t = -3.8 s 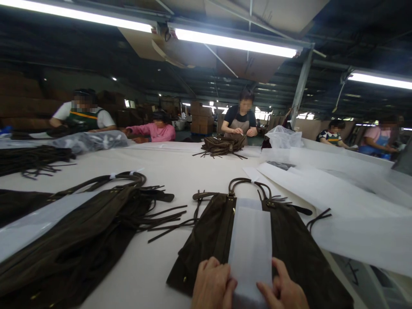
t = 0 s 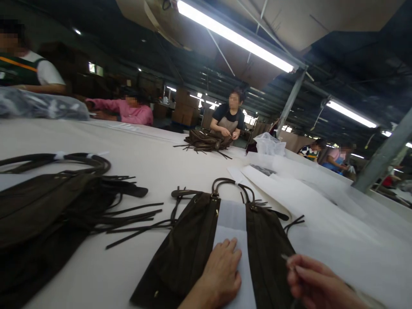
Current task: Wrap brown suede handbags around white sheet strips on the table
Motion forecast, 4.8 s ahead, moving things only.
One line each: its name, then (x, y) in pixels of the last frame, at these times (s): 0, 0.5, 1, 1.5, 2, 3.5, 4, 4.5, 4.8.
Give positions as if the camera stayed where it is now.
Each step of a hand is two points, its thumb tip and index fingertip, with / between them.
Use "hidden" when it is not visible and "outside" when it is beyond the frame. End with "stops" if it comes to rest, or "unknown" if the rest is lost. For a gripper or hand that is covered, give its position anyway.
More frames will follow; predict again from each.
clear tape piece: hidden (243, 229) (243, 224) (243, 219) (243, 223) hidden hidden hidden hidden
left hand: (240, 277)/(242, 255) (242, 280)/(246, 253) (244, 279)/(246, 254) (243, 279)/(246, 256) (241, 282)/(245, 256) (237, 273)/(237, 249) (237, 256)/(237, 245) stops

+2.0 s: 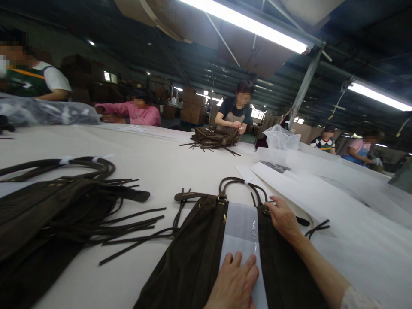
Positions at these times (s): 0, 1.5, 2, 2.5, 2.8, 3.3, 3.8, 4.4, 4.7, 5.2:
clear tape piece: hidden hidden hidden hidden hidden hidden (299, 278) (227, 237) (227, 232) (230, 225)
left hand: (254, 307)/(258, 271) (249, 296)/(248, 262) (248, 275)/(248, 258) (245, 274)/(246, 257) (245, 273)/(247, 259) (247, 273)/(248, 260) (246, 293)/(245, 270) (246, 305)/(241, 276) (246, 305)/(241, 275) (245, 304)/(243, 273)
right hand: (272, 210)/(263, 205) (261, 219)/(258, 214) outside outside unknown

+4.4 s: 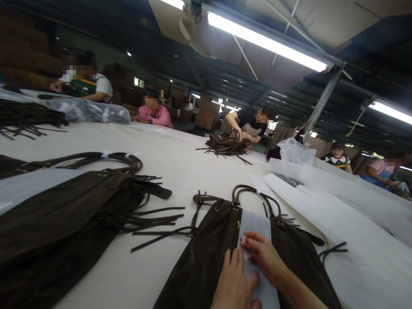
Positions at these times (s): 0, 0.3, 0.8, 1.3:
clear tape piece: (243, 240) (242, 236) (244, 231) (243, 235)
right hand: (247, 240)/(246, 236) (244, 230)/(245, 235) (248, 220)/(250, 221) (246, 234)/(248, 222)

